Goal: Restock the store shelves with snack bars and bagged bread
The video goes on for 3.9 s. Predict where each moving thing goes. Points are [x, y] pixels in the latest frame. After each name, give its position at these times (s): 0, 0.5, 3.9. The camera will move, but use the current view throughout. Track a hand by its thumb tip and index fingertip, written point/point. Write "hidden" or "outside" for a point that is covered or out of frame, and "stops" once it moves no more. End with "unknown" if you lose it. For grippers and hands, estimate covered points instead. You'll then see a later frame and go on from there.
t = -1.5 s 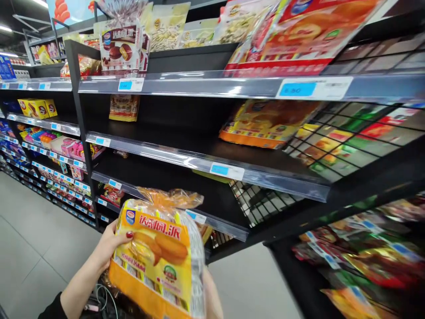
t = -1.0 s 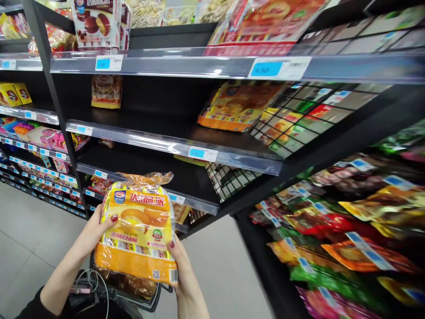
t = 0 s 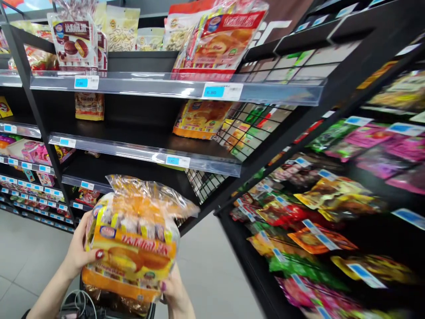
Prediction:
yellow bag of egg-yolk pies: [131, 248] [136, 223] [136, 262]
yellow bag of egg-yolk pies: [201, 119] [201, 119] [139, 162]
left hand: [101, 247]/[99, 212] [113, 229]/[108, 206] [76, 197]/[85, 200]
right hand: [159, 278]/[149, 234] [135, 239]/[152, 222] [158, 168]/[155, 164]

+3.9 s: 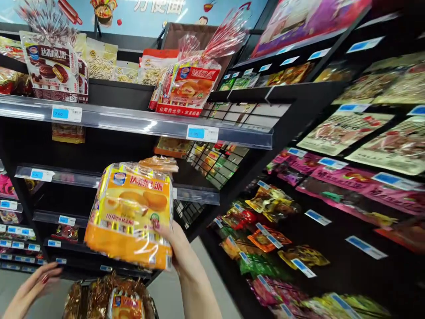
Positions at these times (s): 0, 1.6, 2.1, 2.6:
yellow bag of egg-yolk pies: [133, 215] [3, 315] outside outside
left hand: [49, 259]/[62, 256] [9, 284]/[12, 266] outside/[4, 269] [0, 281]/[8, 267]
right hand: [154, 220]/[147, 207] outside/[68, 294] outside/[59, 298] outside/[52, 307]

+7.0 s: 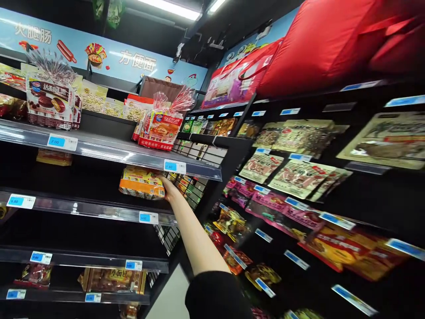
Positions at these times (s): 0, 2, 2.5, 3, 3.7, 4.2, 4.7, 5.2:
yellow bag of egg-yolk pies: [142, 183] [148, 173] stops
red bag of snack pies: [163, 130] [163, 128] [170, 117] [131, 269] outside outside outside outside
right hand: [156, 172]/[151, 175] [172, 118]/[170, 122] [182, 108]/[193, 107] [144, 255]/[139, 238] outside outside outside outside

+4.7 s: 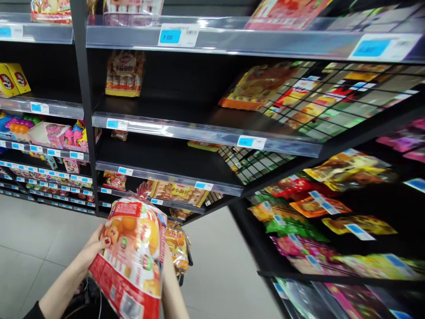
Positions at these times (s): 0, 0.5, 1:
red bag of snack pies: [131, 255] [133, 246] [128, 233]
left hand: [111, 240]/[114, 225] [107, 231]/[104, 209] [111, 212]/[116, 214]
right hand: [155, 232]/[140, 222] [159, 239]/[156, 221] [150, 219]/[138, 221]

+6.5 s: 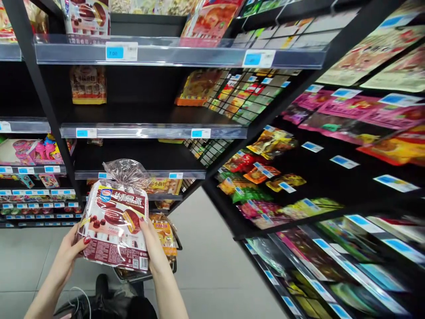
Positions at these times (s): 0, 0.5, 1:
brown and white bag of chocolate pies: [116, 224] [122, 231] [128, 238]
left hand: [90, 233]/[90, 220] [96, 236]/[101, 218] [113, 240]/[105, 222]

